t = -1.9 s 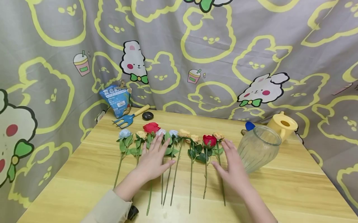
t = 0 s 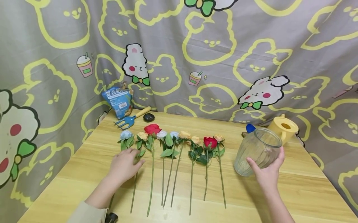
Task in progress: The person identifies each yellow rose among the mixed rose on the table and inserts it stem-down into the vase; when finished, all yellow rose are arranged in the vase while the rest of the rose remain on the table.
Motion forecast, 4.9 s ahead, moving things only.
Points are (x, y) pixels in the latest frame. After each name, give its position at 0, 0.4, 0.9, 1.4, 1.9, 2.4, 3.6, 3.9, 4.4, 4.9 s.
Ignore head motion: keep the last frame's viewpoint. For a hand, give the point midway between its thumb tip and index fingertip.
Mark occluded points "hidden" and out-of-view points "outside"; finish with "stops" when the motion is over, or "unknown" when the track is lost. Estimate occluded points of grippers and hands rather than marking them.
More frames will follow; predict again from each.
yellow rose: (139, 152) (139, 152) (139, 152) (140, 150) (140, 150) (140, 146) (263, 72) (286, 71) (285, 106) (269, 123)
left hand: (141, 157) (139, 162) (138, 157) (139, 153) (139, 148) (139, 142) (267, 69) (294, 64) (291, 100) (274, 119)

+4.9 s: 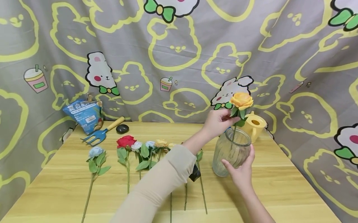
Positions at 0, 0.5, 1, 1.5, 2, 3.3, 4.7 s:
yellow rose: (236, 124) (235, 133) (235, 134) (234, 134) (231, 136) stops
yellow rose: (159, 155) (159, 155) (159, 155) (159, 155) (159, 155) (159, 155) (145, 158)
left hand: (240, 120) (237, 129) (236, 132) (233, 130) (205, 123) (158, 156) (162, 134)

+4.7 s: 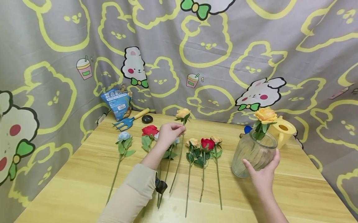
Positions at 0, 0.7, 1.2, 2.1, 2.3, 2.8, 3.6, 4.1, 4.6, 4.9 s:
yellow rose: (182, 138) (227, 98) (255, 93) (256, 114) (253, 119) (255, 130) (256, 130) (252, 129) stops
left hand: (186, 127) (233, 90) (263, 80) (262, 103) (258, 110) (259, 126) (256, 128) (232, 130) (198, 145) (190, 152)

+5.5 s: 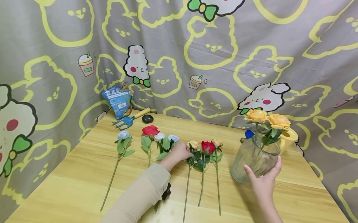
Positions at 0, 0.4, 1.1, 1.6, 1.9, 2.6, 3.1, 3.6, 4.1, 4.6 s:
yellow rose: (190, 167) (190, 166) (186, 159) (198, 137) (210, 116) (263, 94) (264, 99) (255, 122) (257, 130) (259, 137)
left hand: (191, 156) (192, 157) (188, 149) (202, 124) (214, 97) (266, 72) (265, 80) (254, 109) (257, 121) (259, 130)

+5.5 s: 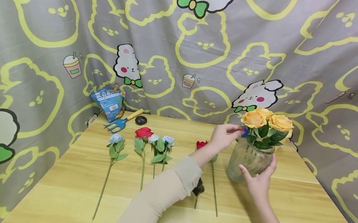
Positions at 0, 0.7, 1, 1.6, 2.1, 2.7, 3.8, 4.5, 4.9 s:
yellow rose: (213, 167) (213, 167) (213, 167) (213, 166) (217, 165) (219, 123) (258, 111) (254, 129) (254, 133)
left hand: (245, 131) (215, 155) (212, 155) (214, 158) (220, 158) (221, 114) (260, 102) (256, 122) (255, 129)

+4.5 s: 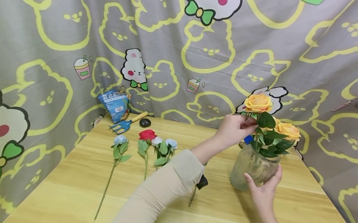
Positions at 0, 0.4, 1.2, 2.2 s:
yellow rose: (258, 133) (258, 137) (258, 143) (260, 144)
left hand: (261, 127) (260, 133) (257, 143) (247, 142)

